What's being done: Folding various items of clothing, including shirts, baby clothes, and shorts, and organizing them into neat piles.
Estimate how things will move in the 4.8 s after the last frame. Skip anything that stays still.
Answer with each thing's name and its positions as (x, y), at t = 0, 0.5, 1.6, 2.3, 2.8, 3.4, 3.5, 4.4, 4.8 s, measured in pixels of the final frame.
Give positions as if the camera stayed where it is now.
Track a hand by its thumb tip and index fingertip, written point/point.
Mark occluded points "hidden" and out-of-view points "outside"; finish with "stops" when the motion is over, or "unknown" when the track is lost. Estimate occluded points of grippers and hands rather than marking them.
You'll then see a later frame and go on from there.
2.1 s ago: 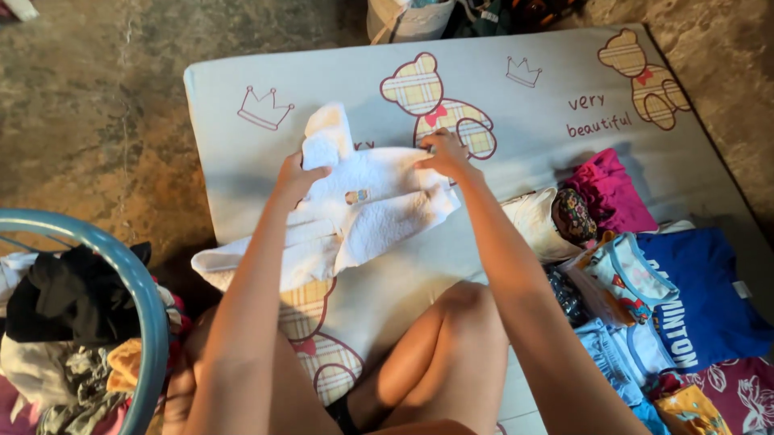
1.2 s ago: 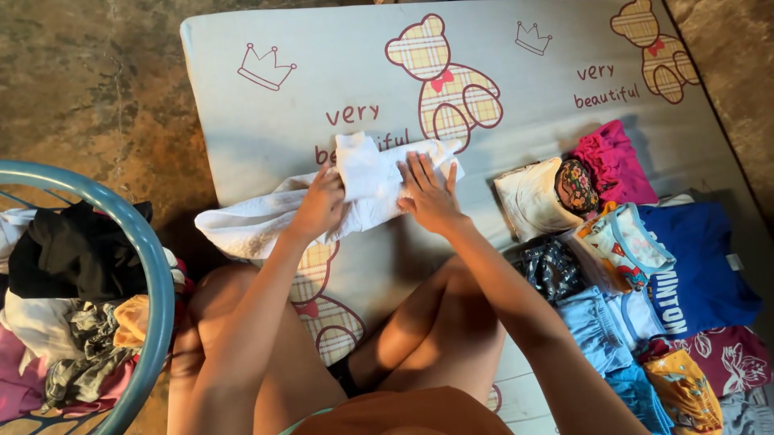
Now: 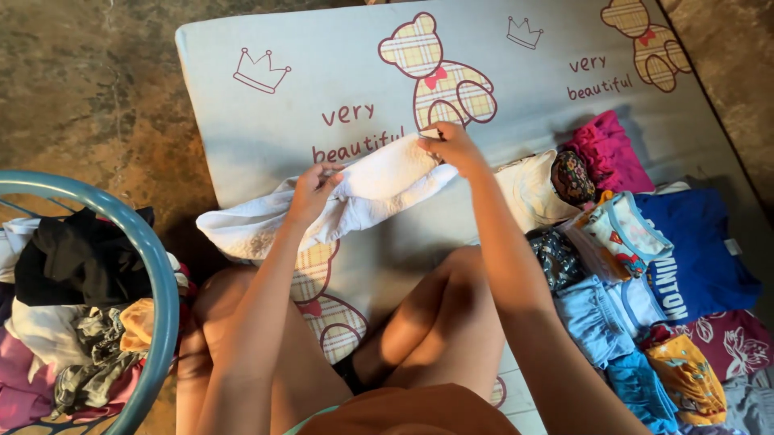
left hand: (344, 177)/(343, 171) (358, 177)/(356, 151) (261, 217)/(221, 199) (254, 240)/(232, 233) (229, 261)/(207, 242) (255, 255)/(230, 230) (249, 256)/(228, 231) (271, 254)/(212, 240) (246, 265)/(234, 236)
right hand: (417, 147)/(420, 142) (428, 148)/(442, 146) (336, 212)/(338, 173) (333, 212)/(333, 176) (328, 231)/(317, 195) (305, 268)/(281, 239) (302, 269)/(274, 244) (309, 270)/(276, 259) (281, 248)/(279, 232)

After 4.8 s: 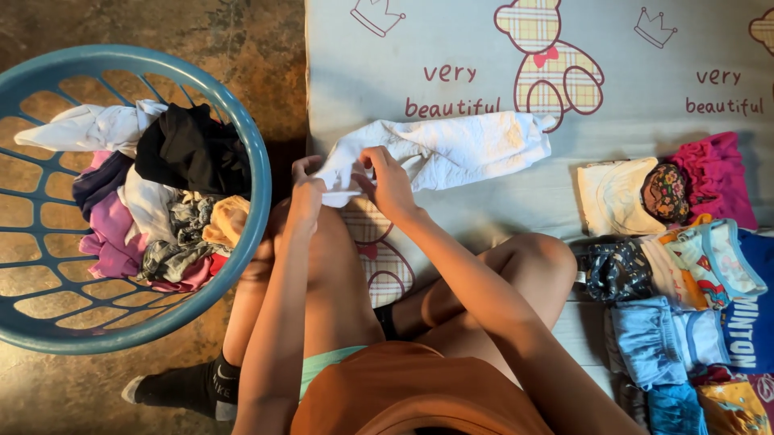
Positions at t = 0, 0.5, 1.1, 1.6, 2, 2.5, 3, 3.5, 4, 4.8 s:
left hand: (322, 185)/(316, 158) (322, 185)/(324, 150) (358, 183)/(349, 145) (333, 155)/(329, 143) (324, 163)/(327, 147) (342, 159)/(343, 156) (336, 156)/(339, 144) (340, 185)/(325, 147) (299, 130)/(301, 138) (334, 131)/(302, 110)
right hand: (357, 175)/(361, 159) (376, 171)/(372, 160) (409, 150)/(399, 127) (403, 149)/(396, 130) (392, 153)/(395, 145) (402, 176)/(401, 168) (405, 162)/(397, 146) (407, 148)/(396, 136) (403, 146)/(404, 131) (417, 169)/(430, 133)

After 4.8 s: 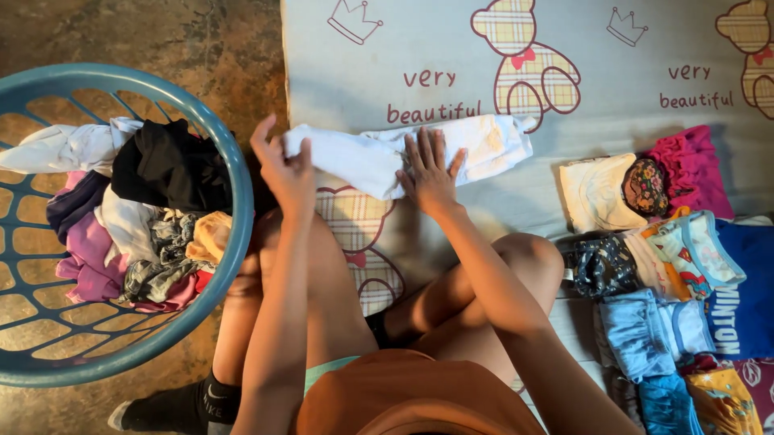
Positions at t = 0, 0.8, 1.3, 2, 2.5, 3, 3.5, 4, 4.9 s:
white baby garment: (406, 155) (451, 146) (454, 147) (451, 140) (451, 148) (471, 148) (492, 154) (465, 182) (464, 188)
left hand: (311, 140)/(276, 121) (412, 160)/(416, 123) (412, 173)/(426, 153) (447, 173)/(443, 130) (405, 156)/(367, 147) (448, 155)/(444, 149) (485, 153)/(482, 112) (466, 164)/(443, 162) (454, 189)/(472, 164)
right hand: (399, 173)/(410, 136) (474, 150)/(467, 137) (492, 133)/(487, 122) (450, 155)/(467, 123) (424, 208)/(441, 145) (430, 182)/(460, 147) (503, 160)/(492, 152) (476, 185)/(487, 183) (463, 195)/(480, 171)

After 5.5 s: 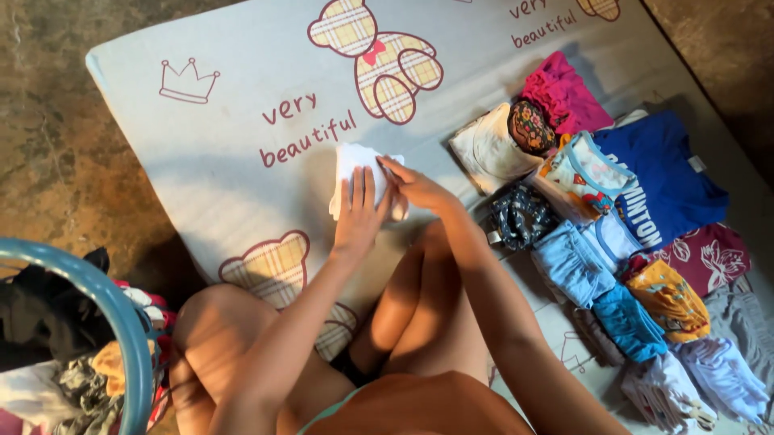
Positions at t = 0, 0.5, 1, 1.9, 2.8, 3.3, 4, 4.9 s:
white baby garment: (368, 179) (361, 197) (387, 245) (432, 272) (452, 266) (506, 274) (605, 321) (543, 263)
left hand: (371, 216)/(386, 180) (343, 211)/(351, 195) (369, 245)/(348, 218) (420, 259)/(416, 237) (437, 230)/(420, 223) (488, 272)/(470, 222) (587, 290)/(594, 231) (523, 256)/(501, 234)
right hand: (399, 188)/(382, 158) (435, 185)/(389, 189) (406, 237)/(395, 215) (436, 264)/(474, 198) (461, 257)/(480, 219) (512, 273)/(520, 246) (563, 335)/(557, 297) (549, 257)/(541, 240)

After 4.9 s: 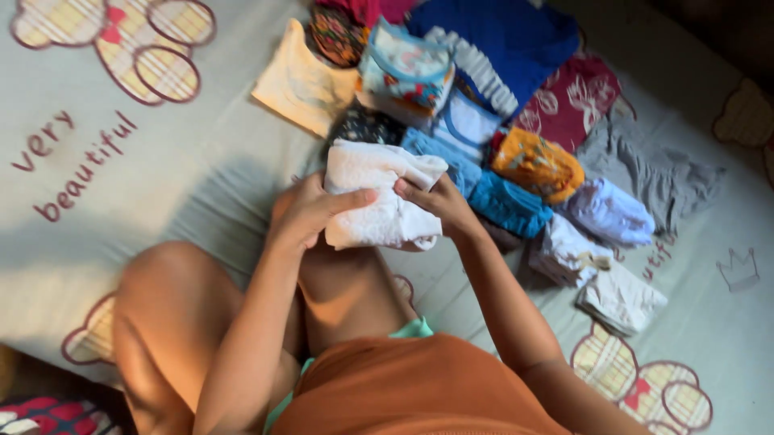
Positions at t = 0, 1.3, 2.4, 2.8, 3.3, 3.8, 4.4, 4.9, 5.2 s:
white baby garment: (382, 197) (279, 19) (247, 9) stops
left hand: (368, 196)/(350, 177) (274, 35)/(228, 40) (95, 238)/(77, 224) outside outside outside outside outside outside
right hand: (401, 183)/(395, 165) (296, 59)/(289, 5) (115, 228)/(82, 217) outside outside outside outside outside outside

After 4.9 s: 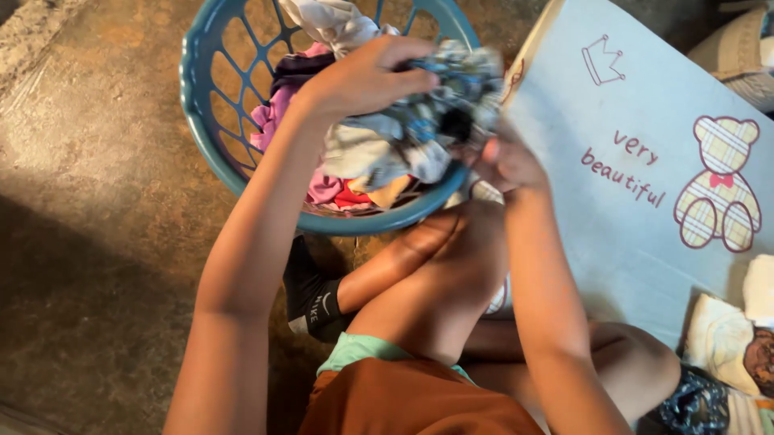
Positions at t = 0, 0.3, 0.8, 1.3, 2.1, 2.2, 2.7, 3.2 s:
gray-green leaf-print shorts: (417, 111) (531, 125) (589, 232) (551, 274) (543, 204) (553, 198) (559, 207) (581, 249)
left hand: (436, 85)/(437, 79) (479, 99)/(505, 63) (528, 170)/(565, 191) (545, 197)/(554, 216) (432, 134)/(442, 123) (446, 166)/(450, 146) (493, 176)/(497, 135) (596, 214)/(596, 207)
right hand: (468, 150)/(455, 108) (658, 120)/(666, 91) (662, 244)/(645, 222) (610, 298)/(617, 286) (637, 317)/(671, 310) (646, 310)/(685, 304) (683, 306)/(704, 307) (733, 297)/(715, 287)

